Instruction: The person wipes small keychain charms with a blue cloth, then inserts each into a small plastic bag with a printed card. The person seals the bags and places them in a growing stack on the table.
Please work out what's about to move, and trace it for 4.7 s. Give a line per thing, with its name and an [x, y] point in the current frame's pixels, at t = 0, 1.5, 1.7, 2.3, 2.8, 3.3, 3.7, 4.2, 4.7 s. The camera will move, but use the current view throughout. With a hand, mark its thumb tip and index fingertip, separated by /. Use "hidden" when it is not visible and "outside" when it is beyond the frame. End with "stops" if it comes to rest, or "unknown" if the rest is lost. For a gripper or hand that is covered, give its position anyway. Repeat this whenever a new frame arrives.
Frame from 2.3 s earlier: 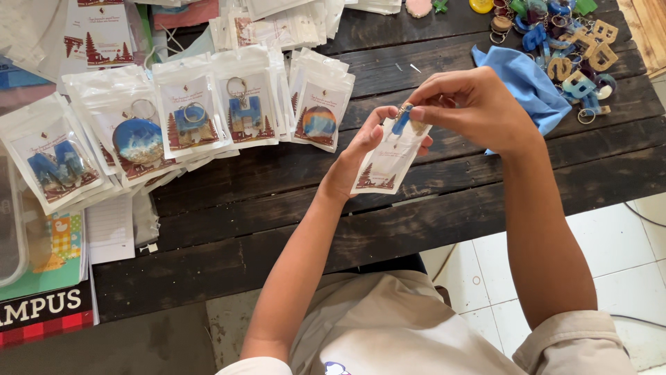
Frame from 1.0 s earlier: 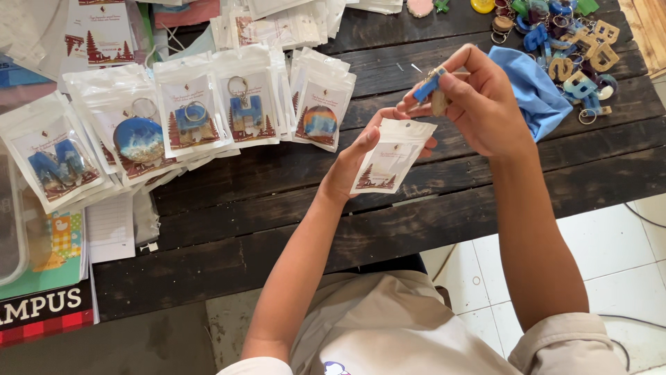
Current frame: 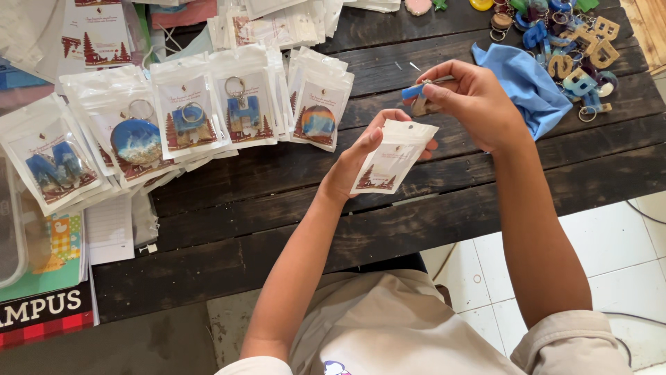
white plastic bag with printed card: [392, 157] [374, 143] [371, 143] [380, 149] [384, 154] [380, 158] [381, 160] stops
blue and tan letter keychain: [417, 97] [409, 118] [408, 120] [427, 88] [417, 90] [401, 117] [403, 126] [394, 139] [392, 141]
left hand: [381, 133]/[410, 124] [349, 113]/[388, 96] [343, 113]/[385, 94] [362, 120]/[389, 110] [373, 132]/[390, 119] [365, 126]/[394, 111] stops
right hand: [423, 90]/[421, 84] [407, 114]/[411, 116] [414, 113]/[415, 115] [442, 82]/[442, 77] [429, 82]/[426, 80] [409, 109]/[407, 102] [413, 113]/[407, 109] [401, 127]/[396, 126] [402, 130]/[395, 130]

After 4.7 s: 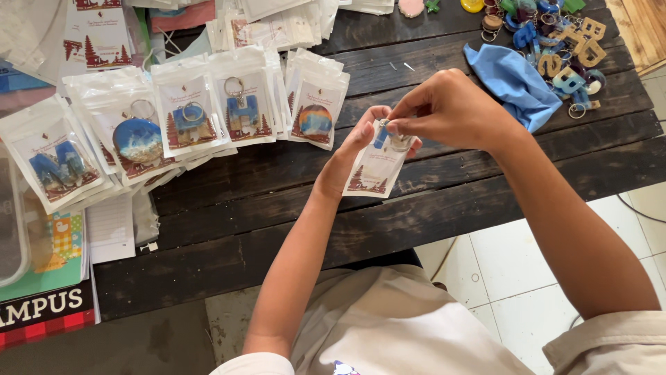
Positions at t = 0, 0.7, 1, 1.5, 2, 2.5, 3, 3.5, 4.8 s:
white plastic bag with printed card: [378, 161] [376, 162] [375, 164] [375, 175] [375, 180] [372, 184] [366, 182] [374, 151] [375, 172]
blue and tan letter keychain: [388, 139] [387, 137] [386, 140] [384, 149] [385, 156] [378, 173] [371, 171] [387, 124] [381, 170]
left hand: [365, 125]/[391, 115] [371, 125]/[388, 119] [372, 124]/[389, 120] [369, 118]/[398, 120] [375, 123]/[405, 124] [377, 118]/[405, 121] [360, 111]/[393, 122] [368, 113]/[409, 147] [378, 118]/[419, 149]
right hand: [398, 127]/[391, 128] [388, 127]/[388, 127] [387, 129]/[387, 130] [396, 136]/[386, 137] [394, 149]/[378, 148] [388, 163]/[377, 164] [383, 174]/[379, 168] [403, 127]/[394, 124] [385, 137]/[393, 175]

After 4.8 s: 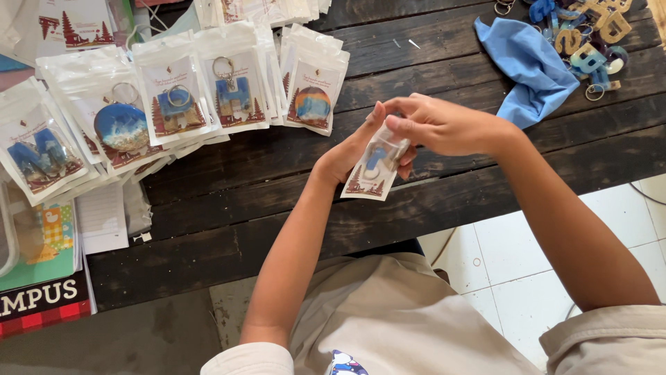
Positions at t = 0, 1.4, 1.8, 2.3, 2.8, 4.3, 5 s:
white plastic bag with printed card: [376, 161] [375, 167] [372, 172] [368, 178] [376, 166] [386, 159] [388, 157]
blue and tan letter keychain: [382, 159] [377, 162] [371, 177] [365, 189] [371, 183] [381, 176] [384, 176]
left hand: [380, 103]/[423, 136] [379, 104]/[415, 134] [375, 106]/[412, 133] [377, 104]/[412, 125] [369, 106]/[403, 120] [399, 102]/[418, 144] [393, 107]/[410, 155]
right hand: [386, 125]/[396, 165] [377, 141]/[387, 157] [371, 150]/[397, 185] [359, 173]/[391, 197] [380, 166]/[383, 179] [383, 148]/[378, 158] [377, 156]/[383, 173]

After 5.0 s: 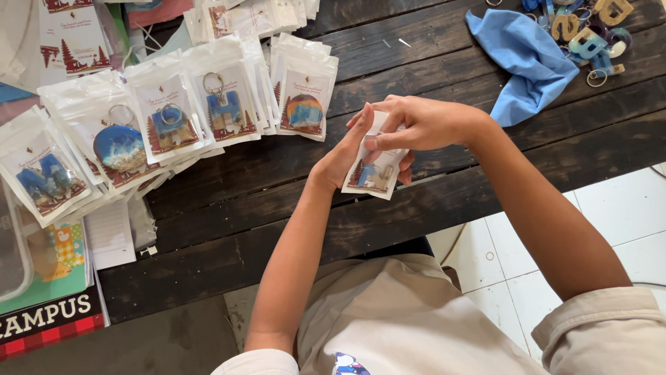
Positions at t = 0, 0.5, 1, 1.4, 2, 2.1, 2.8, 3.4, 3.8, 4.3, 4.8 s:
white plastic bag with printed card: [377, 158] [368, 128] [375, 125] [378, 125] [371, 119] [369, 119] [307, 79] [297, 119] [314, 84] [377, 51] [379, 55]
blue and tan letter keychain: [374, 177] [369, 151] [377, 147] [380, 146] [374, 141] [372, 141] [308, 101] [310, 135] [318, 106] [369, 72] [371, 75]
left hand: [378, 108]/[398, 155] [364, 101]/[405, 109] [373, 99]/[373, 93] [355, 98]/[369, 101] [337, 98]/[360, 94] [334, 98]/[358, 91] [413, 185]/[417, 195] [413, 189]/[417, 202] [411, 192]/[415, 205] [347, 154]/[354, 100] [302, 134]/[328, 59]
right hand: [365, 158]/[374, 174] [393, 92]/[382, 61] [373, 101]/[376, 106] [375, 92]/[381, 108] [394, 90]/[384, 100] [391, 103]/[386, 106] [327, 75]/[334, 77] [319, 114]/[328, 123] [343, 91]/[345, 98] [399, 71]/[397, 77] [401, 71]/[397, 79]

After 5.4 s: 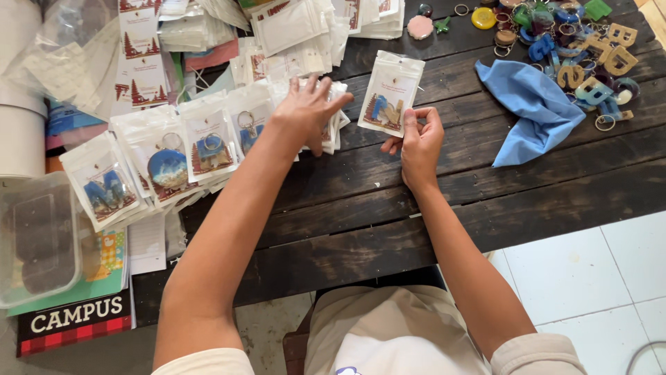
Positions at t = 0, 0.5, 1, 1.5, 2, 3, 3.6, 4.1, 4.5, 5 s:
white plastic bag with printed card: [391, 94] [389, 92] [351, 91] [321, 107] stops
blue and tan letter keychain: [385, 110] [384, 109] [352, 111] [324, 122] stops
stack of bags topped by a round orange-blue keychain: [324, 117] [327, 106] [296, 116] stops
blue letter S keychain: [541, 48] [541, 48] [541, 48] [541, 48] [541, 48] [541, 48] [543, 44] [474, 37] [427, 67] [419, 70]
left hand: [317, 157]/[351, 93] [345, 151]/[351, 65] [377, 256]/[383, 251] [365, 230]/[371, 229] [363, 230]/[369, 230] [472, 183]/[458, 207] [472, 184]/[457, 205] [466, 184]/[464, 201] [459, 157]/[461, 167] [420, 109]/[422, 108]
right hand: [409, 109]/[410, 121] [408, 107]/[406, 118] [376, 98]/[373, 104] [343, 110]/[344, 120] [346, 110]/[346, 116] [553, 43]/[569, 22] [525, 51]/[555, 28] [499, 36]/[468, 26] [443, 69]/[433, 57] [429, 77]/[427, 68]

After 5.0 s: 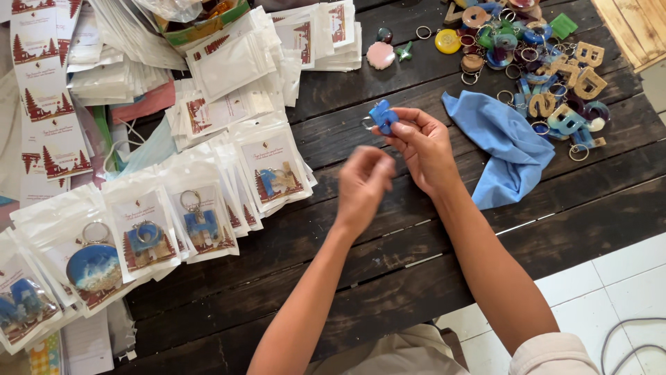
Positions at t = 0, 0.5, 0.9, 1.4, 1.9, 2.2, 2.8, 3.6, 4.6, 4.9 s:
blue letter S keychain: [383, 117] [369, 151] [374, 162] [384, 158] [384, 156] [386, 157] [379, 157] [382, 155] hidden hidden
blue cloth: [507, 145] [507, 145] [519, 149] [436, 168] [425, 165] [424, 163] [424, 164] [421, 166] [413, 169] [413, 169]
left hand: [388, 161]/[390, 159] [375, 153]/[369, 128] [370, 162]/[367, 138] [379, 156]/[377, 129] [370, 156]/[385, 152] [367, 157]/[381, 156] [370, 151]/[387, 146] [365, 160]/[377, 155] [367, 151]/[363, 132] [368, 153]/[362, 133]
right hand: [395, 124]/[391, 112] [434, 124]/[436, 121] [469, 125]/[471, 120] [393, 152]/[391, 145] [374, 162]/[368, 147] [373, 165]/[366, 149] [382, 153]/[378, 135] [371, 162]/[364, 146] [371, 168]/[363, 154] [369, 167]/[361, 153]

